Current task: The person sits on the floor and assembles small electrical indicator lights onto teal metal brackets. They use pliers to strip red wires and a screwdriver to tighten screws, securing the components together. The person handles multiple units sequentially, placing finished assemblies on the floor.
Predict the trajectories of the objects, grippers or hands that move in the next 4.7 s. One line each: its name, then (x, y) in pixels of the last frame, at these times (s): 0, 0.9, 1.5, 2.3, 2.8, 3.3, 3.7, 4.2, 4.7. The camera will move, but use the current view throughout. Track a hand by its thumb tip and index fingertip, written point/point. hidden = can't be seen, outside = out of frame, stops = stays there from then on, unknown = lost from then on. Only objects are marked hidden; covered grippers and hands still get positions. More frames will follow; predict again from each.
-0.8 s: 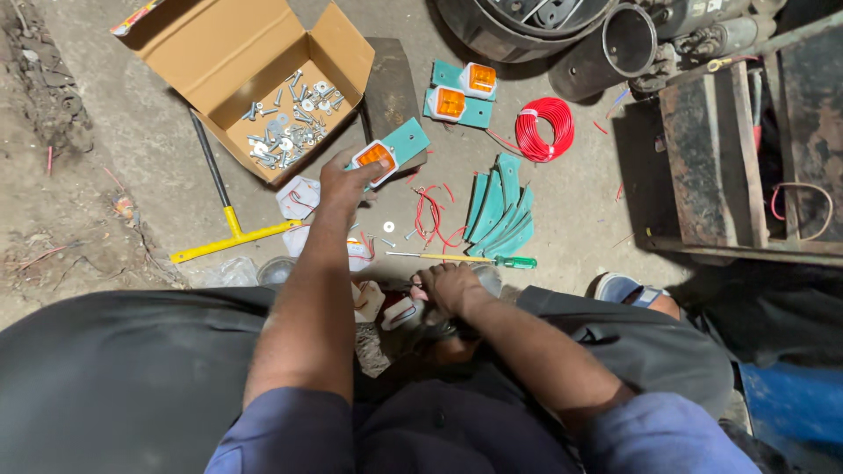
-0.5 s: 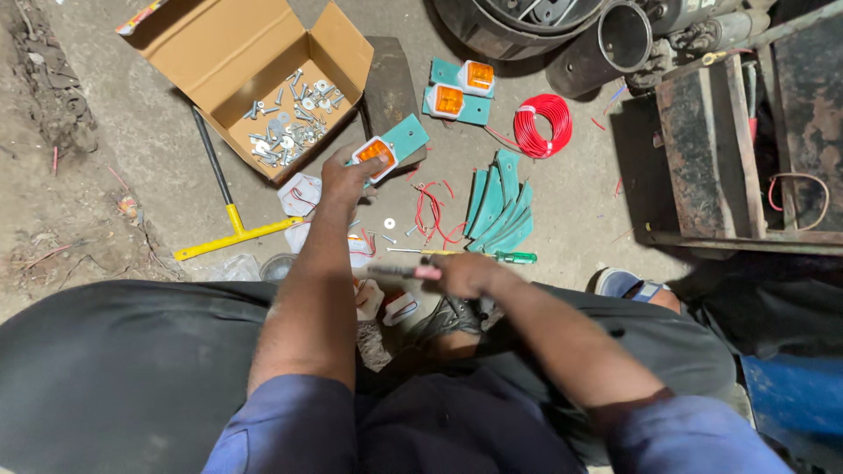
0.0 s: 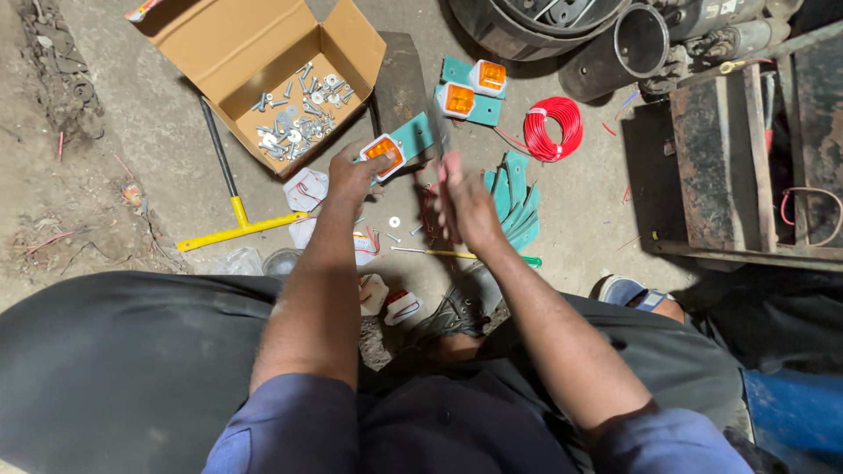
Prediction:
orange indicator light on teal bracket: (395, 147) (397, 148) (396, 156) (414, 183) (428, 173) (482, 255) (498, 264) (552, 224) (571, 209)
pink-handled pliers: (447, 161) (433, 160) (629, 120) (432, 298) stops
green-handled screwdriver with yellow shaft: (464, 255) (464, 255) (464, 255) (469, 271) (464, 222) (514, 229) (504, 241) (534, 226) (508, 218)
left hand: (393, 156)/(378, 141) (396, 154)/(383, 143) (397, 166)/(377, 154) (414, 196)/(402, 179) (425, 183)/(398, 142) (471, 267)/(479, 183) (502, 259)/(488, 165) (475, 203)/(463, 190) (512, 251)/(496, 257)
right hand: (454, 171)/(449, 179) (437, 164)/(445, 170) (617, 155)/(580, 156) (448, 290)/(453, 280) (472, 249)/(478, 235) (516, 222)/(497, 187) (501, 261)/(482, 209) (580, 212)/(559, 176) (625, 191)/(609, 160)

